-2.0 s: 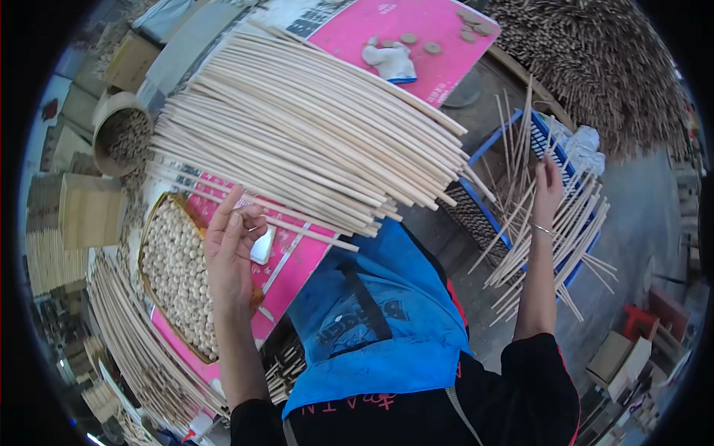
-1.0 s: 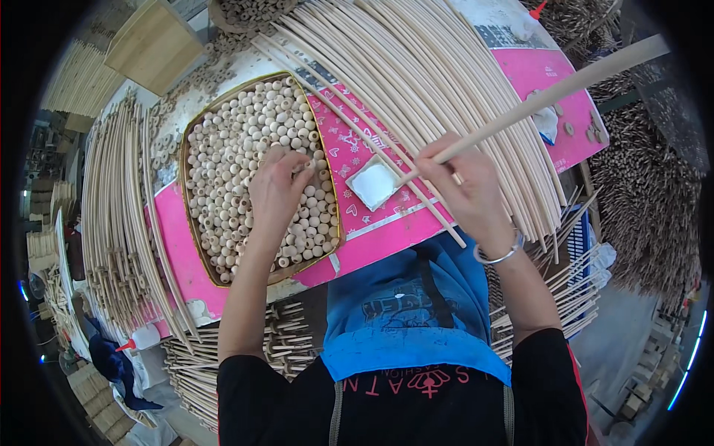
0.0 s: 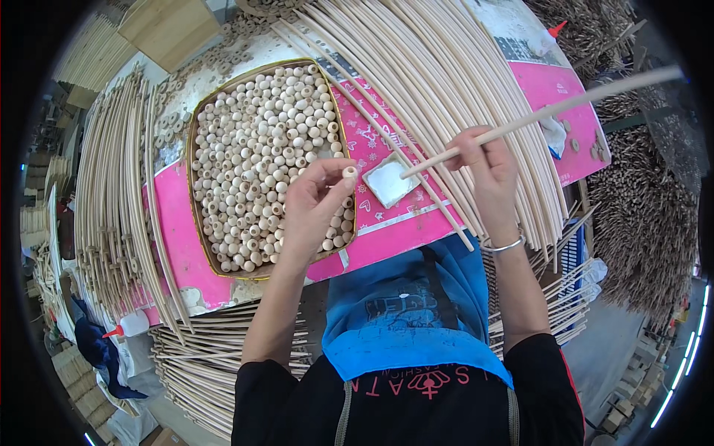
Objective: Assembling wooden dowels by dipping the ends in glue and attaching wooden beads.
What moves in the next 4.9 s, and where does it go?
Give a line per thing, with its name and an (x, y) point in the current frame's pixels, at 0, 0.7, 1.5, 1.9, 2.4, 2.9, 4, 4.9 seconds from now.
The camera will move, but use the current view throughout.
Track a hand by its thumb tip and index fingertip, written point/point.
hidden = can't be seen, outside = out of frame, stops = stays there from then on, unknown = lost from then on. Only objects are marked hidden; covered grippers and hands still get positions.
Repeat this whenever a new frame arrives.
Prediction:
long wooden dowel: (530, 119) (538, 148) (533, 198) (494, 214) (524, 244) (553, 290) hidden hidden
round wooden bead: (350, 173) (384, 183) (390, 152) (337, 104) hidden hidden hidden hidden
long wooden dowel: hidden hidden hidden hidden hidden hidden (525, 95) (508, 101)
left hand: (352, 179)/(355, 165) (386, 189)/(387, 177) (403, 152)/(398, 126) (323, 102)/(319, 78) (521, 100)/(508, 54) (450, 163)/(451, 143) (315, 140)/(308, 130) (321, 179)/(331, 164)
right hand: (464, 141)/(455, 143) (483, 154)/(469, 152) (481, 188)/(462, 181) (547, 264)/(555, 254) (537, 290)/(530, 286) (554, 298)/(558, 298) (512, 166)/(504, 167) (413, 165)/(416, 162)

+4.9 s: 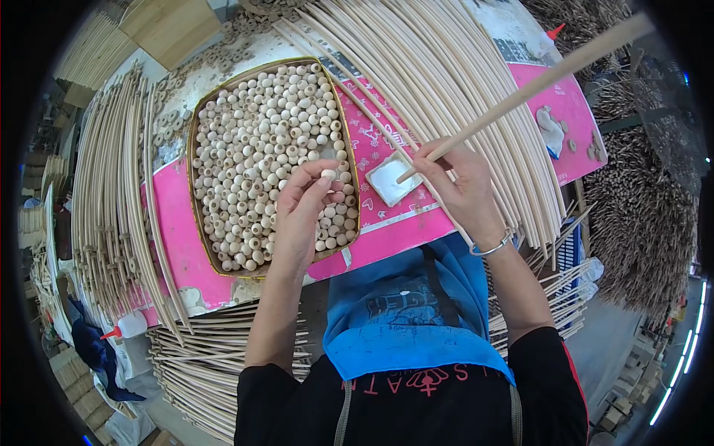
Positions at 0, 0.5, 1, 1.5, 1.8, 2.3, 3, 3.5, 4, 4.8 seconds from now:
long wooden dowel: (511, 103) (542, 127) (541, 138) (542, 142) (527, 176) (373, 168) (589, 256) hidden hidden hidden
round wooden bead: (329, 176) (367, 178) (387, 187) (384, 185) (388, 141) (217, 138) (645, 196) hidden hidden hidden
left hand: (326, 177)/(336, 162) (363, 182)/(366, 165) (380, 191)/(386, 174) (385, 179)/(391, 168) (402, 138)/(397, 115) (219, 127)/(221, 109) (392, 101)/(391, 71) (359, 158)/(362, 138) (321, 176)/(320, 157) (342, 190)/(343, 174)
right hand: (418, 164)/(420, 161) (479, 144)/(468, 141) (482, 150)/(467, 148) (478, 157)/(469, 152) (473, 152)/(458, 147) (525, 223)/(527, 208) (549, 291)/(545, 285) (568, 237)/(571, 228) (527, 192)/(533, 188) (437, 151)/(438, 151)

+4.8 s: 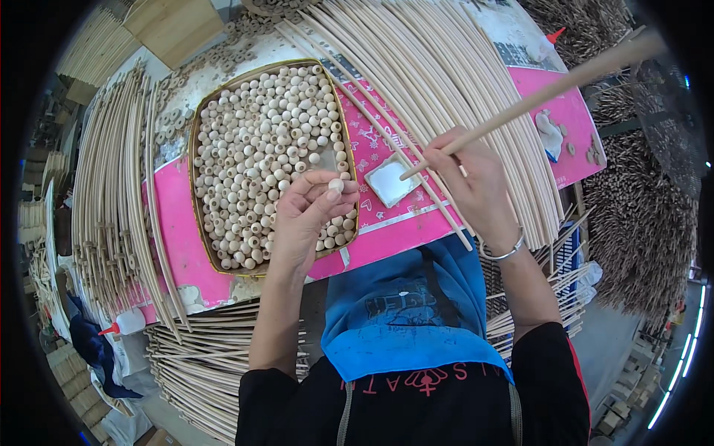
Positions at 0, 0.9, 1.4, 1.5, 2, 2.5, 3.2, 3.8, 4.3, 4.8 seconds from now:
long wooden dowel: (518, 109) (544, 131) (544, 137) (546, 138) (551, 171) (517, 221) (582, 263) hidden hidden hidden
round wooden bead: (336, 186) (368, 176) (388, 180) (390, 182) (393, 178) (329, 128) (647, 201) hidden hidden hidden
left hand: (339, 191)/(341, 175) (359, 177)/(365, 166) (380, 181)/(389, 169) (382, 183)/(391, 171) (385, 179)/(390, 166) (345, 127)/(337, 100) (532, 128)/(523, 84) (403, 173)/(401, 149) (292, 161)/(292, 140) (322, 179)/(324, 170)
right hand: (433, 152)/(434, 153) (507, 130)/(486, 136) (519, 137)/(492, 140) (515, 140)/(489, 144) (505, 165)/(484, 166) (543, 252)/(560, 233) (537, 298)/(531, 293) (539, 226)/(544, 215) (501, 190)/(505, 187) (432, 163)/(434, 153)

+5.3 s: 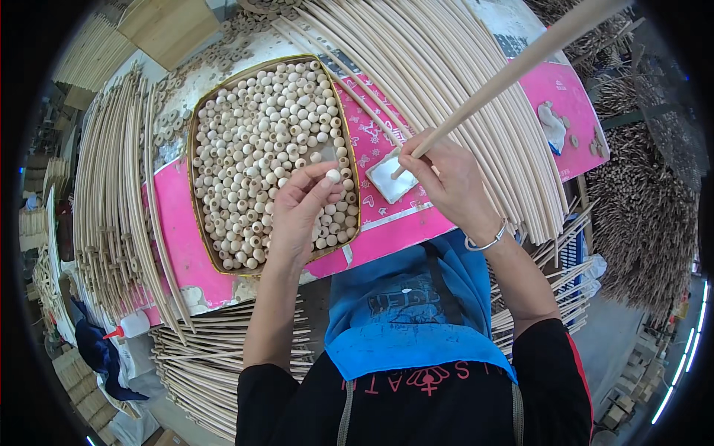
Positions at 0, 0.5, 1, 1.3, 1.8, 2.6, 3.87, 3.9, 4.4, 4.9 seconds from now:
long wooden dowel: (491, 89) (528, 107) (542, 136) (542, 143) (542, 172) (542, 194) (575, 272) (568, 276) hidden hidden
round wooden bead: (332, 176) (352, 172) (375, 174) (377, 176) (377, 170) (380, 148) (627, 222) (616, 230) hidden hidden
left hand: (331, 178)/(334, 164) (346, 174)/(352, 161) (365, 175)/(377, 157) (369, 177)/(381, 158) (367, 175)/(378, 156) (388, 153)/(390, 129) (538, 134)/(531, 90) (533, 142)/(524, 98) (419, 164)/(412, 133) (295, 151)/(297, 132)
right hand: (408, 158)/(413, 155) (455, 145)/(452, 145) (504, 135)/(486, 136) (504, 142)/(485, 141) (497, 164)/(481, 159) (494, 173)/(480, 166) (543, 298)/(536, 293) (541, 297)/(533, 293) (554, 220)/(558, 211) (498, 186)/(502, 176)

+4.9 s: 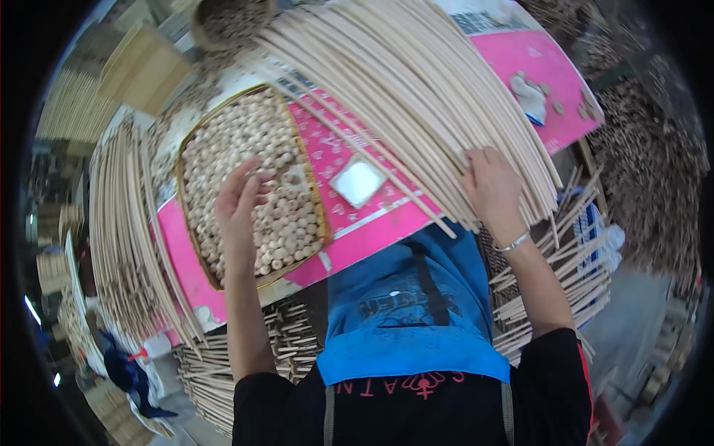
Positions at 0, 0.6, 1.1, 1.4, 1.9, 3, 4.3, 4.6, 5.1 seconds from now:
long wooden dowel: hidden (409, 74) (378, 75) (423, 76) (472, 71) (491, 127) (426, 197) (443, 202) (592, 228)
round wooden bead: hidden hidden (300, 188) (302, 192) (320, 180) (339, 179) (274, 127) (299, 119) (643, 151)
left hand: (258, 178)/(258, 160) (305, 181)/(303, 172) (301, 194)/(300, 180) (303, 197)/(302, 183) (321, 185)/(322, 168) (333, 182)/(342, 168) (265, 123)/(287, 107) (279, 107)/(317, 92) (465, 114)/(454, 82)
right hand: (472, 171)/(474, 160) (401, 143)/(403, 146) (356, 169)/(359, 164) (359, 169)/(362, 166) (403, 128)/(397, 128) (406, 149)/(393, 148) (512, 260)/(511, 248) (514, 265)/(514, 253) (556, 273)/(550, 264)

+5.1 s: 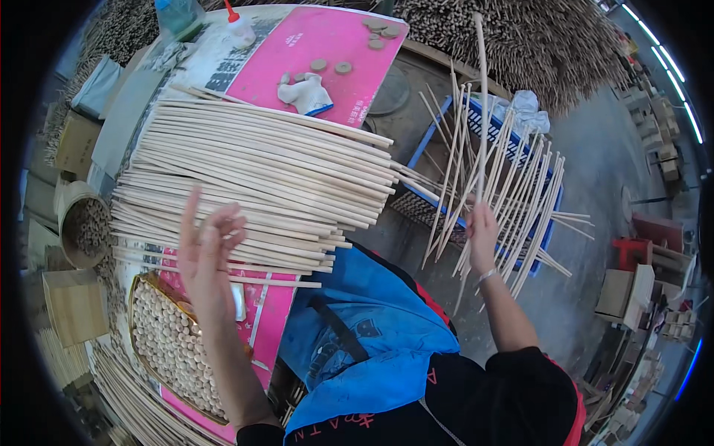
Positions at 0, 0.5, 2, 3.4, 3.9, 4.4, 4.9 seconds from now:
long wooden dowel: hidden hidden (184, 218) (222, 218) (264, 233) (251, 275) (272, 293)
round wooden bead: hidden hidden (204, 337) (217, 314) (211, 307) (166, 303) (134, 304)
left hand: (212, 223)/(202, 189) (213, 292)/(214, 269) (204, 340)/(199, 324) (213, 322)/(212, 303) (210, 312)/(206, 294) (175, 303)/(161, 287) (131, 304)/(127, 282)
right hand: (478, 208)/(467, 203) (421, 158)/(417, 140) (215, 299)/(218, 293) (205, 283)/(203, 281) (230, 271)/(227, 270) (352, 263)/(337, 233) (379, 279)/(373, 275)

